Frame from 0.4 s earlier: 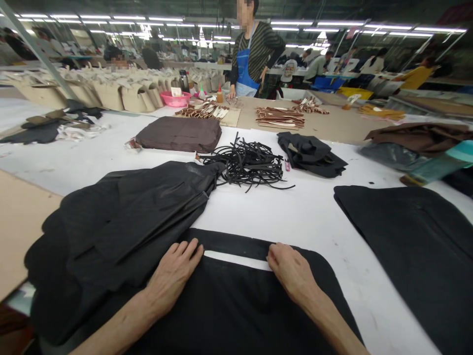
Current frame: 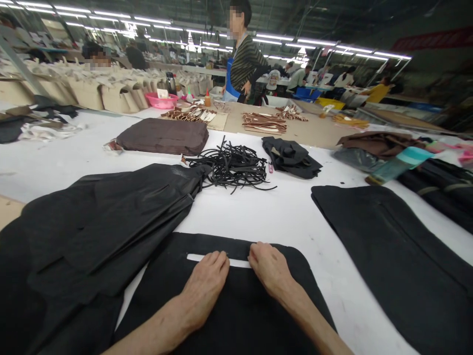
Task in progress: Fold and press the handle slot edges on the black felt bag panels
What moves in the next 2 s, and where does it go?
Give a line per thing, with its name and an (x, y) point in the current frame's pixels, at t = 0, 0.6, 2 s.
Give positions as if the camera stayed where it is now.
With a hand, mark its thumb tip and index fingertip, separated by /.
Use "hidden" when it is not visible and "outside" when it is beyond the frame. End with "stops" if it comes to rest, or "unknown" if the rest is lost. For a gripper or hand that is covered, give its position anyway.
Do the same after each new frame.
left hand: (215, 273)/(229, 260) (224, 270)/(244, 258) (234, 267)/(263, 258)
right hand: (254, 251)/(253, 259) (259, 260)/(254, 259) (282, 260)/(284, 262)

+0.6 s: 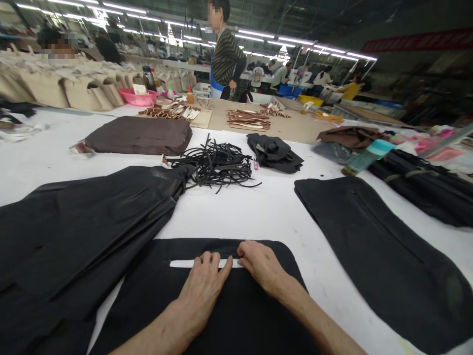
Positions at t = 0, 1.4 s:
left hand: (210, 274)/(231, 259) (221, 269)/(249, 257)
right hand: (245, 259)/(241, 259) (267, 256)/(270, 258)

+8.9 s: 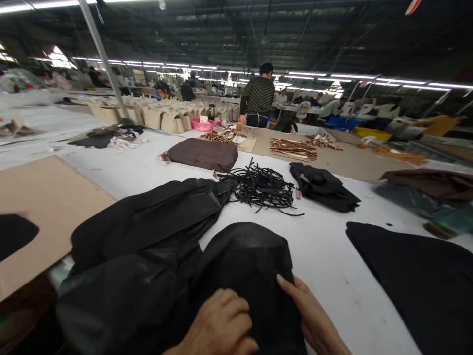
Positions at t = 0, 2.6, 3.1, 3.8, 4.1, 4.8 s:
black felt bag panel with handle slot: (242, 291) (288, 291) (272, 296) (281, 302) (268, 291) (272, 294)
left hand: (254, 337)/(250, 334) (251, 251)/(252, 254) (256, 246)/(257, 245) (259, 249)/(263, 249) (245, 244)/(249, 244) (219, 236)/(219, 236)
right hand: (278, 275)/(268, 270) (323, 273)/(309, 268) (311, 262)/(302, 260) (268, 280)/(268, 270) unknown

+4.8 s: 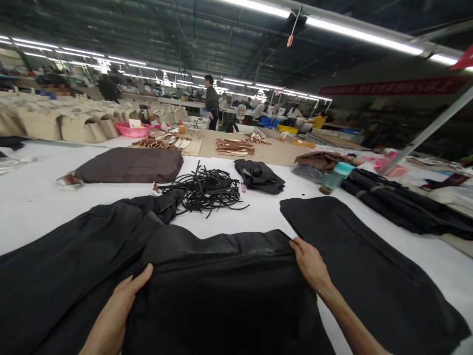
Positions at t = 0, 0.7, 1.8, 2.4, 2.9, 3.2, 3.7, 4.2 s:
black felt bag panel with handle slot: (225, 301) (231, 311) (207, 331) (203, 319) (203, 330) (204, 329) (224, 313) (224, 302)
left hand: (158, 266)/(161, 264) (169, 262)/(168, 263) (220, 343)/(241, 316) outside/(254, 338) outside outside/(246, 344) (195, 305)/(206, 292) (177, 303)/(170, 270)
right hand: (291, 244)/(292, 253) (293, 252)/(290, 258) (281, 282)/(274, 280) (227, 264)/(237, 267) (236, 230)/(234, 236) (233, 243)/(234, 246) (257, 246)/(254, 238) (280, 252)/(277, 238)

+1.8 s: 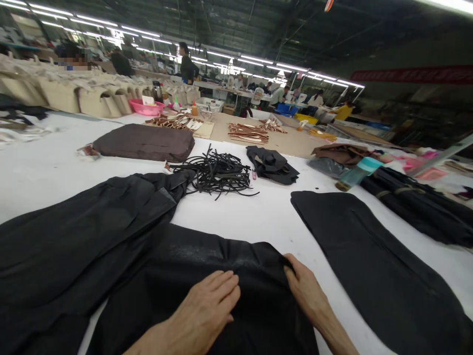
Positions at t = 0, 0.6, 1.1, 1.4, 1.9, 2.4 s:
black felt bag panel with handle slot: (211, 301) (208, 290) (208, 299) (208, 298) (229, 288) (228, 278)
left hand: (223, 313)/(245, 293) (239, 332)/(255, 313) (247, 330)/(252, 328) (240, 343)/(247, 317) (202, 277)/(212, 268) (184, 272)/(178, 243)
right hand: (286, 268)/(279, 265) (233, 245)/(243, 248) (245, 214)/(242, 219) (241, 226)/(241, 229) (265, 231)/(262, 224) (288, 240)/(287, 226)

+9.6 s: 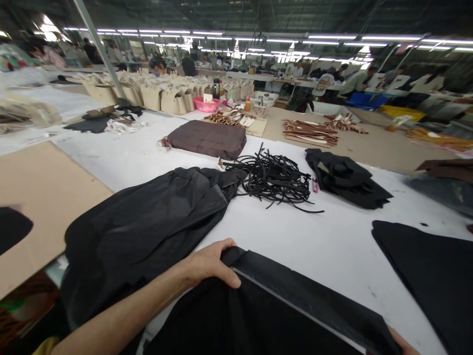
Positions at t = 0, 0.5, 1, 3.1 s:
black felt bag panel with handle slot: (262, 325) (258, 332) (252, 311) hidden
left hand: (237, 287)/(239, 259) (233, 258)/(237, 249) (224, 241)/(228, 231) unknown

